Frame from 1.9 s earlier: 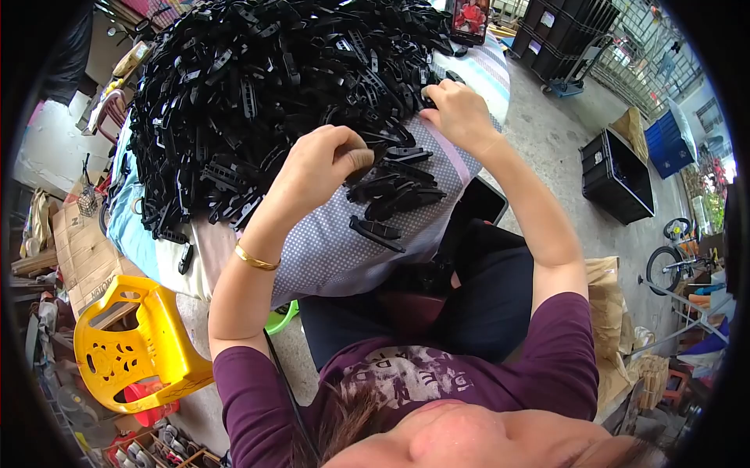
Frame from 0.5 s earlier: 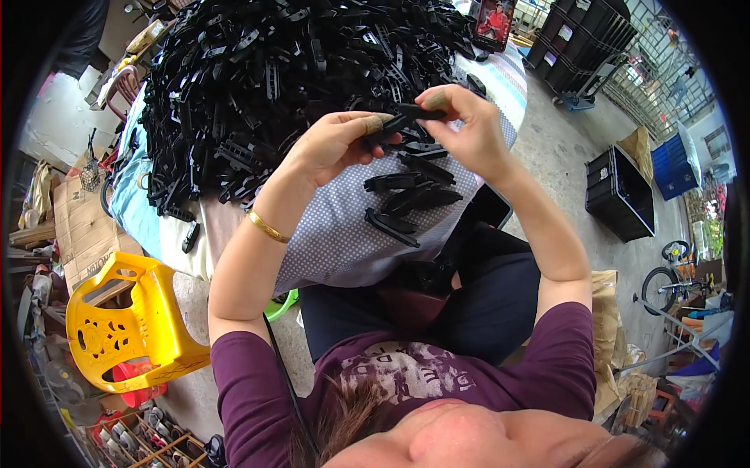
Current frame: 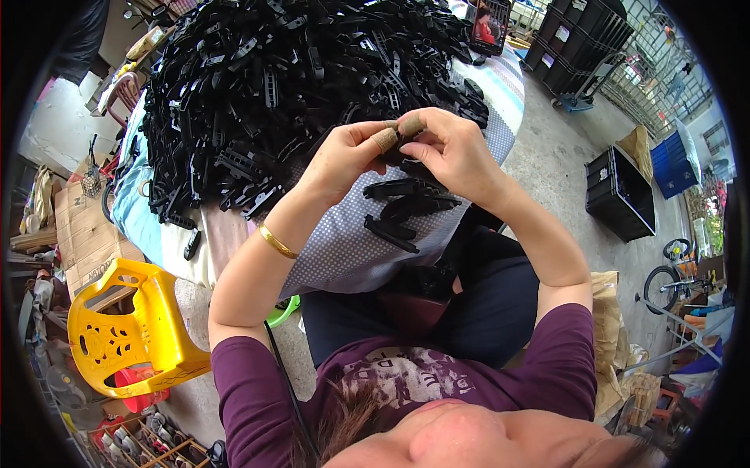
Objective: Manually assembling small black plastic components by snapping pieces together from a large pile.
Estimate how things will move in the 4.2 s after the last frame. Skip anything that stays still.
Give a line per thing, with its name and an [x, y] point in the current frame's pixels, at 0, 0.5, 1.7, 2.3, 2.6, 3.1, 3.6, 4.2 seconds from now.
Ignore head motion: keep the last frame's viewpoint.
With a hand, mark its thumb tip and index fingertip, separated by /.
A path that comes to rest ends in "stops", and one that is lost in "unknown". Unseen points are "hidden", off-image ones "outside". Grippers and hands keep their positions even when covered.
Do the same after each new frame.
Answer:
black plastic clip base: hidden hidden hidden [381, 118] [381, 134] [389, 129] [393, 139] [429, 215]
black plastic clip lever: hidden hidden [458, 124] [401, 120] [400, 135] [403, 126] [411, 140] hidden
left hand: [389, 129]/[401, 128] [399, 142]/[400, 125] [371, 154]/[380, 139] [374, 118]/[380, 111] [380, 143]/[387, 116] [393, 135]/[390, 98] [394, 148]/[397, 122] [358, 170]/[356, 152]
right hand: [409, 146]/[403, 130] [411, 148]/[413, 132] [451, 133]/[452, 118] [405, 131]/[400, 104] [404, 145]/[399, 117] [399, 156]/[394, 115] [427, 119]/[419, 105] [463, 86]/[451, 88]

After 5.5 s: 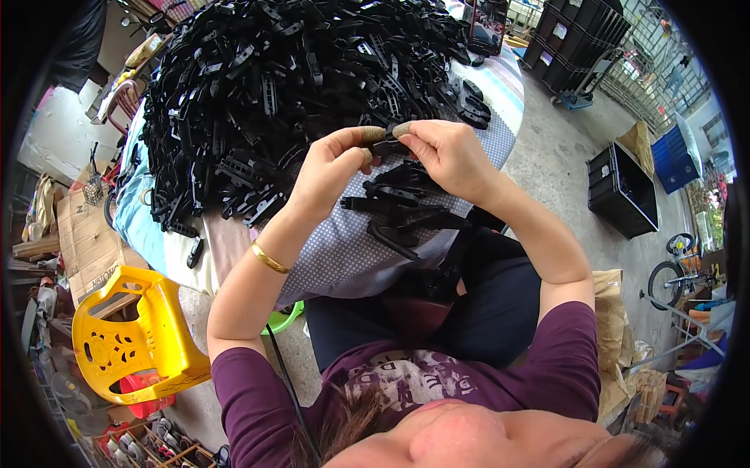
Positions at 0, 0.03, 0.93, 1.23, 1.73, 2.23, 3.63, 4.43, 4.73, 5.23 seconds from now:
black plastic clip lever: [395, 139] [395, 139] [406, 156] hidden hidden hidden hidden hidden hidden hidden
black plastic clip base: hidden hidden hidden hidden [381, 129] [396, 141] [397, 140] hidden hidden hidden
black plastic clip lever: hidden hidden hidden hidden [469, 111] [411, 125] [417, 140] hidden hidden hidden
black plastic clip base: hidden hidden hidden hidden hidden hidden hidden [410, 138] [385, 122] [396, 138]
black plastic clip lever: hidden hidden hidden hidden hidden hidden hidden [461, 104] [437, 110] [409, 131]
left hand: [373, 145]/[378, 135] [373, 147]/[377, 134] [386, 174]/[391, 141] [398, 178]/[400, 159] [383, 150]/[376, 120] [388, 136]/[395, 128] [402, 156]/[410, 123] [392, 139]/[393, 130] [368, 111]/[379, 105] [403, 141]/[408, 127]
right hand: [400, 140]/[402, 136] [399, 140]/[404, 138] [405, 172]/[406, 153] [460, 122]/[462, 107] [465, 123]/[471, 116] [416, 133]/[409, 120] [424, 156]/[418, 133] [466, 121]/[463, 102] [423, 133]/[421, 98] [409, 125]/[417, 118]

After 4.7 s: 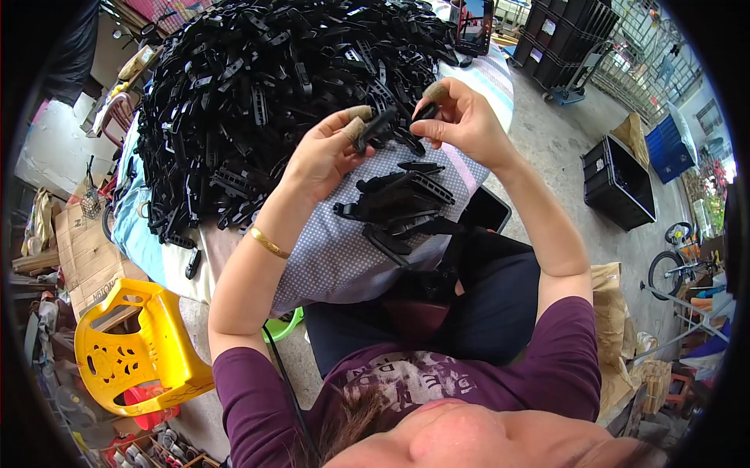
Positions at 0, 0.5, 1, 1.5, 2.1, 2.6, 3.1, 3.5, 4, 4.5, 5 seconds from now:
black plastic clip base: [374, 128] [385, 143] [382, 131] [383, 140] [413, 167] hidden hidden hidden hidden hidden hidden
black plastic clip lever: [424, 113] [396, 136] [398, 125] [402, 140] [424, 165] hidden hidden hidden hidden hidden hidden
black plastic clip base: hidden hidden hidden hidden hidden hidden [410, 102] [392, 145] [381, 147] [403, 194] hidden
black plastic clip lever: hidden hidden hidden hidden hidden [467, 106] [454, 91] [406, 145] [402, 145] [420, 196] hidden
left hand: [356, 118]/[367, 111] [391, 146]/[396, 132] [389, 142]/[385, 120] [384, 151]/[388, 120] [406, 171]/[413, 162] [442, 108]/[458, 97] [412, 110]/[410, 86] [386, 158]/[390, 131] [378, 160]/[385, 115] [399, 211]/[419, 168] [340, 184]/[336, 170]
right hand: [410, 137]/[407, 102] [397, 130]/[405, 123] [397, 131]/[405, 126] [405, 161]/[403, 126] [454, 103]/[453, 94] [467, 116]/[467, 105] [449, 105]/[441, 82] [396, 159]/[387, 139] [402, 171]/[390, 134] [455, 87]/[457, 75] [458, 95]/[452, 78]

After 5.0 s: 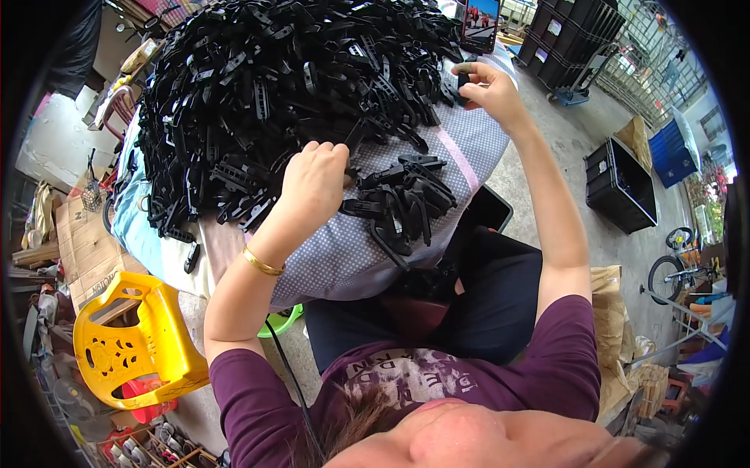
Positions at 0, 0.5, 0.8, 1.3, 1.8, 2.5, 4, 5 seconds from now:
black plastic clip base: [353, 143] [361, 141] [349, 151] [357, 150] [371, 160] hidden hidden hidden
black plastic clip lever: [463, 85] [384, 151] [373, 152] [371, 153] [384, 154] hidden hidden hidden
left hand: [340, 181]/[336, 167] [352, 130]/[373, 128] [343, 131]/[363, 132] [368, 171]/[366, 143] [373, 180]/[375, 144] [330, 124]/[372, 110] [363, 171]/[393, 192] [377, 175]/[364, 102]
right hand: [460, 92]/[454, 75] [387, 158]/[382, 139] [387, 157]/[385, 144] [386, 169]/[379, 152] [391, 167]/[387, 145] [383, 135]/[382, 115] [390, 167]/[378, 160] [384, 131]/[381, 119]

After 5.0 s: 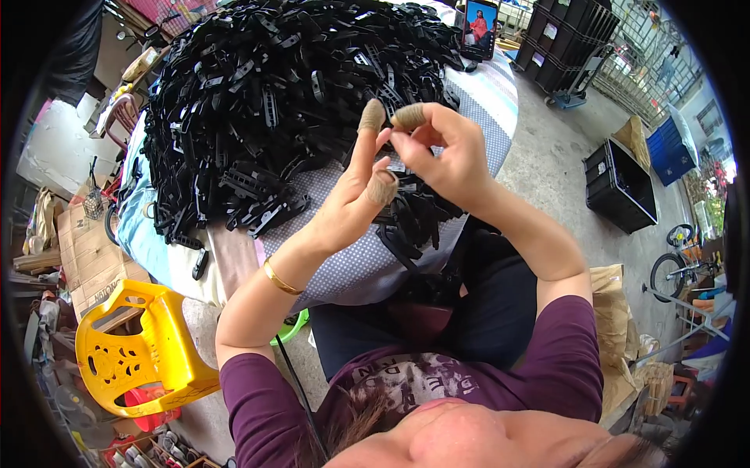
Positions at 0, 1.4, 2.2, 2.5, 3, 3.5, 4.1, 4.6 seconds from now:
black plastic clip base: hidden hidden [359, 129] [357, 136] [371, 146] [399, 136] hidden hidden
black plastic clip lever: hidden hidden [384, 138] [389, 141] [389, 138] [411, 134] hidden hidden
left hand: [391, 178]/[376, 108] [348, 133]/[346, 130] [369, 150]/[371, 129] [369, 149]/[361, 124] [372, 154]/[367, 129] [351, 145]/[350, 117] [365, 149]/[368, 132] [382, 138]/[397, 127]
right hand: [396, 137]/[393, 125] [449, 82]/[445, 78] [388, 154]/[383, 134] [391, 153]/[391, 133] [387, 165]/[382, 136] [418, 148]/[413, 135] [429, 114]/[431, 101] [432, 115]/[429, 94]

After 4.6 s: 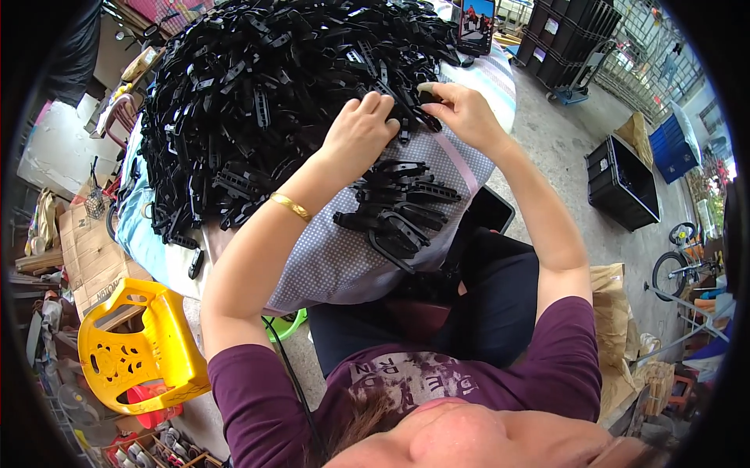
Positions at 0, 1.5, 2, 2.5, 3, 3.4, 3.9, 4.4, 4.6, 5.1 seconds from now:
black plastic clip base: [396, 125] [363, 147] hidden hidden hidden hidden hidden hidden hidden hidden
black plastic clip lever: [429, 115] [384, 139] hidden hidden hidden hidden hidden hidden hidden hidden
black plastic clip base: hidden hidden [301, 198] [359, 155] [335, 152] [338, 155] [349, 148] [356, 168] [358, 168] [366, 168]
black plastic clip lever: hidden hidden hidden [385, 157] [365, 153] [356, 159] [365, 150] [370, 164] [372, 161] [378, 163]
left hand: [376, 135]/[391, 125] [366, 163]/[344, 105] [283, 213]/[291, 191] [346, 166]/[347, 150] [322, 136]/[338, 119] [327, 138]/[336, 135] [365, 170]/[354, 127] [355, 181]/[358, 149] [363, 186]/[365, 150] [320, 152]/[314, 131]
right hand: [427, 111]/[425, 90] [393, 158]/[383, 139] [382, 169]/[382, 173] [388, 163]/[383, 148] [369, 154]/[357, 128] [357, 169]/[352, 147] [363, 160]/[363, 143] [377, 180]/[373, 150] [380, 175]/[379, 153] [387, 167]/[379, 155]

